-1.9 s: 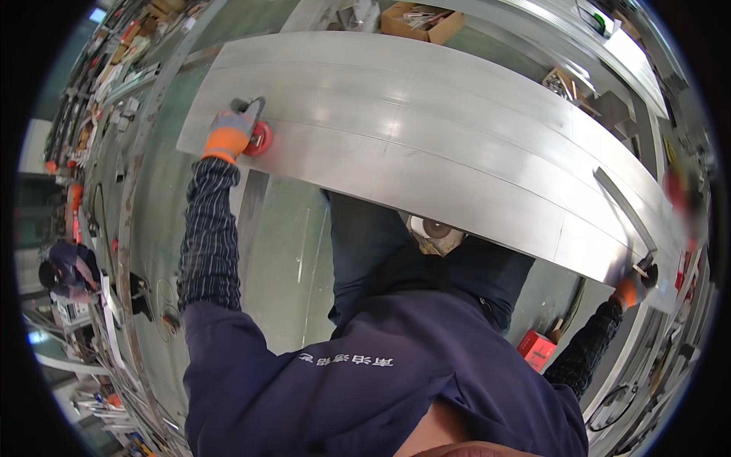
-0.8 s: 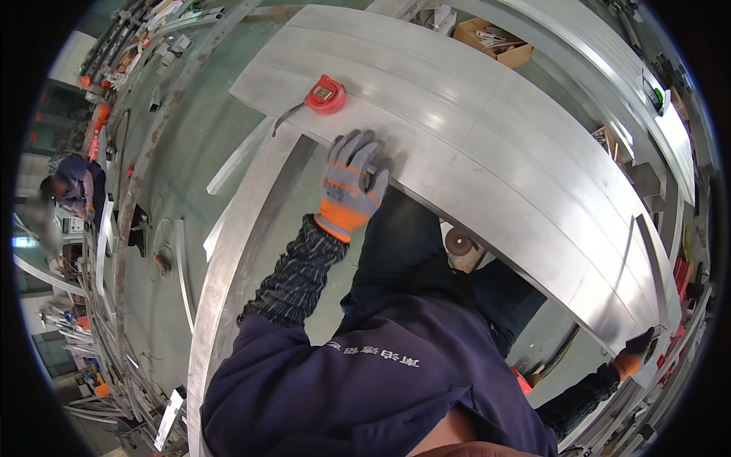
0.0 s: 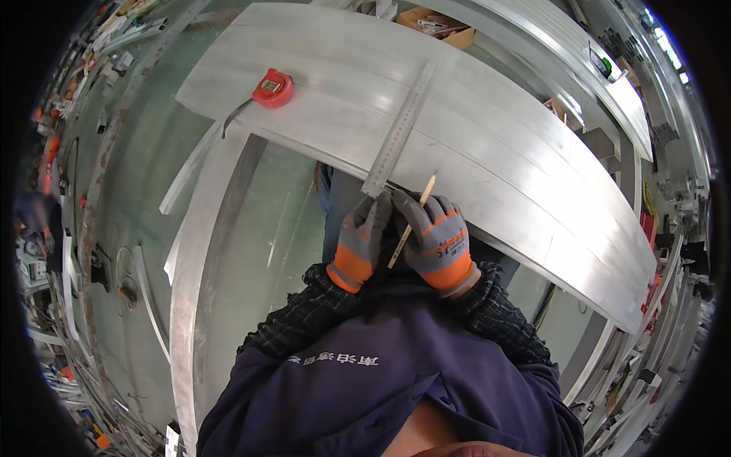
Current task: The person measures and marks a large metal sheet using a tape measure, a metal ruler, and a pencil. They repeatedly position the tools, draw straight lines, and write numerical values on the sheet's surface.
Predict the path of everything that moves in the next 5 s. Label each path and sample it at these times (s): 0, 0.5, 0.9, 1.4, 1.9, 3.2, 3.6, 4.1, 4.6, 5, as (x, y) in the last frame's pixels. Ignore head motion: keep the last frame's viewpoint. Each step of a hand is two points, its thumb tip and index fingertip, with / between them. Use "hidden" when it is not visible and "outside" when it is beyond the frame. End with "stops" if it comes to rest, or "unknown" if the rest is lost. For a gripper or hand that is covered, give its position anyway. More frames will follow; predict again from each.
wooden pencil: (412, 222) (435, 218) (433, 219) (434, 219) (433, 219) (421, 117) (385, 114) (405, 89) (442, 42) (449, 29)
left hand: (397, 224)/(396, 189) (384, 201)/(385, 184) (384, 205)/(381, 182) (379, 202)/(382, 183) (378, 209)/(380, 185) (386, 203)/(388, 181) (386, 196)/(392, 175) (385, 196)/(393, 181) (387, 194)/(388, 187) (388, 199)/(387, 189)
right hand: (407, 229)/(398, 198) (419, 214)/(420, 194) (416, 212)/(419, 197) (416, 213)/(419, 197) (418, 214)/(417, 198) (400, 131)/(384, 134) (366, 138)/(362, 141) (386, 110)/(383, 110) (418, 50)/(415, 61) (428, 32)/(429, 47)

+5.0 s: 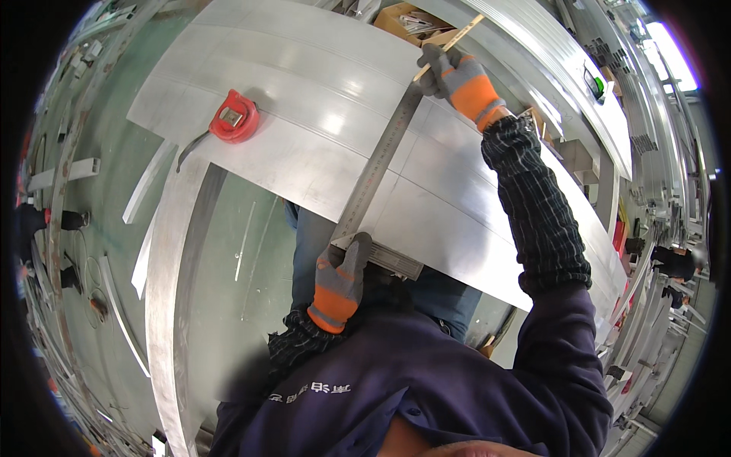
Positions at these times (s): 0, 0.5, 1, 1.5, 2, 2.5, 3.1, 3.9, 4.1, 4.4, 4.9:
L-shaped metal square ruler: (377, 166) (374, 166) (374, 167) (373, 164) (372, 165) (375, 163) (509, 155) (407, 97) (418, 97) (412, 92) (414, 91)
wooden pencil: (449, 47) (442, 49) (440, 46) (439, 43) (432, 42) (456, 34) (579, 275) (480, 76) (489, 83) (490, 77) (492, 76)
left hand: (366, 250)/(365, 235) (358, 254)/(358, 238) (359, 256)/(362, 239) (362, 254)/(363, 240) (377, 266)/(358, 236) (365, 256)/(362, 238) (507, 336)/(522, 280) (448, 199)/(422, 147) (452, 199)/(425, 147) stops
right hand: (424, 49)/(421, 65) (420, 52)/(416, 65) (417, 54)/(417, 66) (419, 52)/(418, 64) (412, 53)/(421, 68) (432, 46)/(431, 50) (559, 254)/(574, 221) (466, 79)/(469, 72) (475, 83)/(474, 75) (469, 72)/(469, 65) (468, 71)/(468, 66)

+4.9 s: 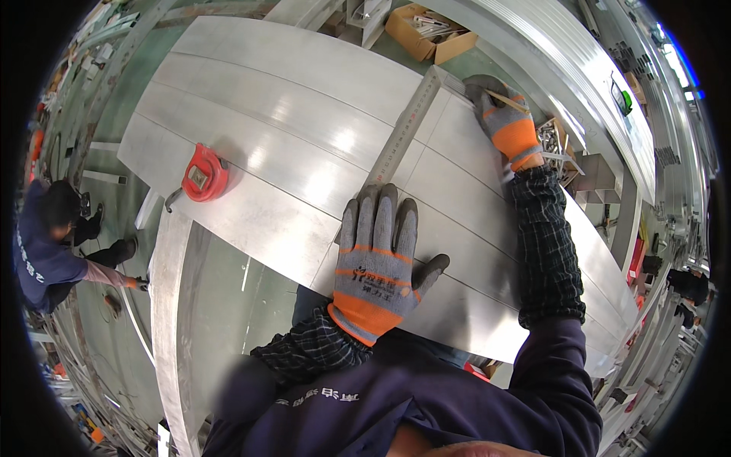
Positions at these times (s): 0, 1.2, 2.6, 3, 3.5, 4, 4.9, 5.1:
red tape measure: (206, 175) (206, 175) (206, 175) (214, 166) (248, 313) (185, 292) (122, 288) (124, 290)
L-shaped metal square ruler: (408, 123) (401, 135) (410, 138) (504, 214) (491, 256) stops
wooden pencil: (505, 101) (439, 64) (484, 67) (594, 190) (307, 336) (237, 264) (326, 207) (322, 206)
left hand: (439, 260)/(407, 206) (430, 251)/(399, 203) (309, 235)/(245, 183) (234, 182)/(195, 150) (270, 340)/(238, 261) (191, 303)/(190, 273) (126, 263)/(130, 266) (128, 268)/(131, 272)
right hand: (476, 94)/(477, 87) (412, 89)/(410, 91) (476, 74)/(486, 66) (583, 187)/(584, 181) (260, 310)/(253, 281) (201, 234)/(196, 212) (312, 190)/(316, 167) (307, 188)/(309, 166)

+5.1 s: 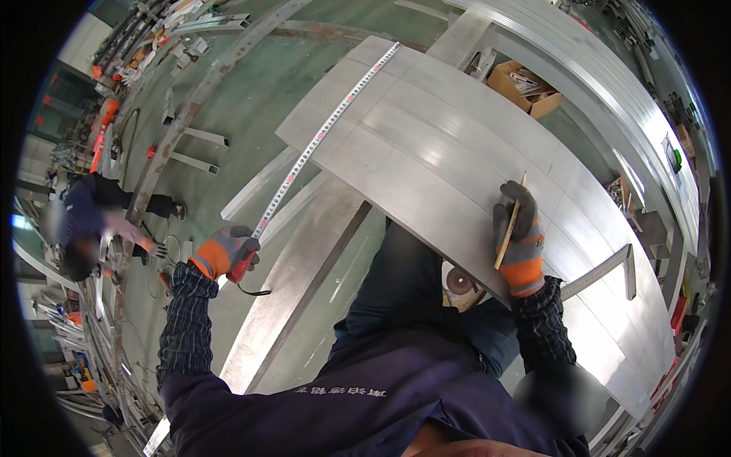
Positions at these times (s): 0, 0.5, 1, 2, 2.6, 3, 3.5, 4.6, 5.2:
red tape measure: (241, 265) (240, 265) (239, 264) (280, 259) (436, 313) (433, 320) (436, 326) (451, 315) (466, 318)
wooden pencil: (511, 222) (512, 221) (512, 223) (516, 223) (626, 238) (613, 157) (591, 172) (592, 174) (588, 170)
left hand: (256, 244)/(254, 249) (252, 240)/(254, 244) (253, 236)/(251, 242) (294, 240)/(296, 241) (458, 290)/(456, 296) (450, 305)/(448, 302) (454, 304)/(452, 308) (461, 287)/(462, 279) (472, 282)/(462, 279)
right hand: (499, 207)/(508, 191) (502, 207)/(510, 188) (503, 207)/(511, 188) (506, 209)/(516, 192) (618, 210)/(620, 194) (594, 149)/(586, 152) (568, 159)/(566, 151) (573, 159)/(573, 152) (565, 160)/(565, 157)

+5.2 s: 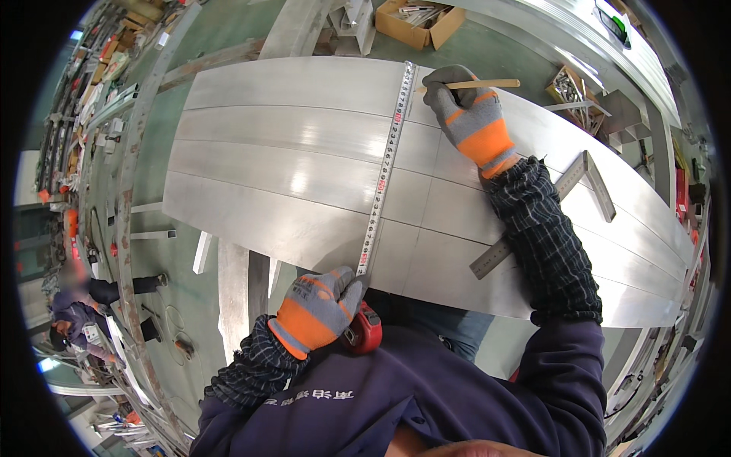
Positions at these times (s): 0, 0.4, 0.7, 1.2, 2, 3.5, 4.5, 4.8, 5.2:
red tape measure: (362, 329) (364, 328) (365, 328) (365, 326) (324, 375) (337, 405) (333, 403) (335, 399) (366, 385)
wooden pencil: (469, 85) (467, 84) (466, 84) (464, 84) (490, 82) (431, 272) (428, 270) (429, 275) (441, 331)
left hand: (357, 287)/(350, 285) (362, 289)/(352, 286) (362, 286)/(351, 286) (363, 285)/(351, 287) (325, 333)/(333, 338) (334, 378)/(340, 374) (334, 376)/(339, 377) (333, 372)/(337, 374) (365, 353)/(376, 354)
right hand: (427, 90)/(429, 84) (428, 90)/(429, 84) (427, 90)/(429, 84) (426, 90)/(427, 84) (442, 82)/(442, 76) (394, 280)/(386, 265) (395, 275)/(390, 265) (395, 279)/(389, 269) (413, 316)/(408, 305)

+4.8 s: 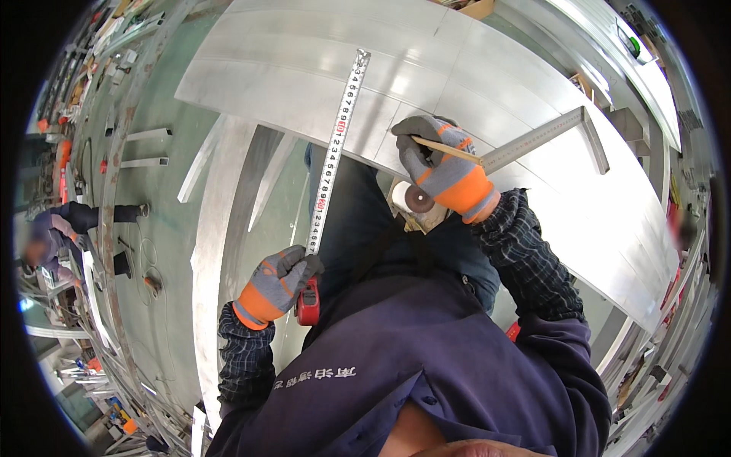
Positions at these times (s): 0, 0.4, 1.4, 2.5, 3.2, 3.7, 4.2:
red tape measure: (308, 302) (351, 277) (338, 264) stops
wooden pencil: (439, 147) (450, 194) (528, 163) (525, 160) (525, 161) (526, 163) (565, 108)
left hand: (313, 264)/(317, 272) (357, 232)/(368, 241) (356, 215)/(357, 229) (348, 213)/(350, 229) stops
right hand: (404, 147)/(401, 135) (423, 174)/(420, 154) (513, 136)/(520, 122) (507, 136)/(512, 123) (508, 138)/(512, 124) (509, 137)/(512, 121) (540, 77)/(546, 60)

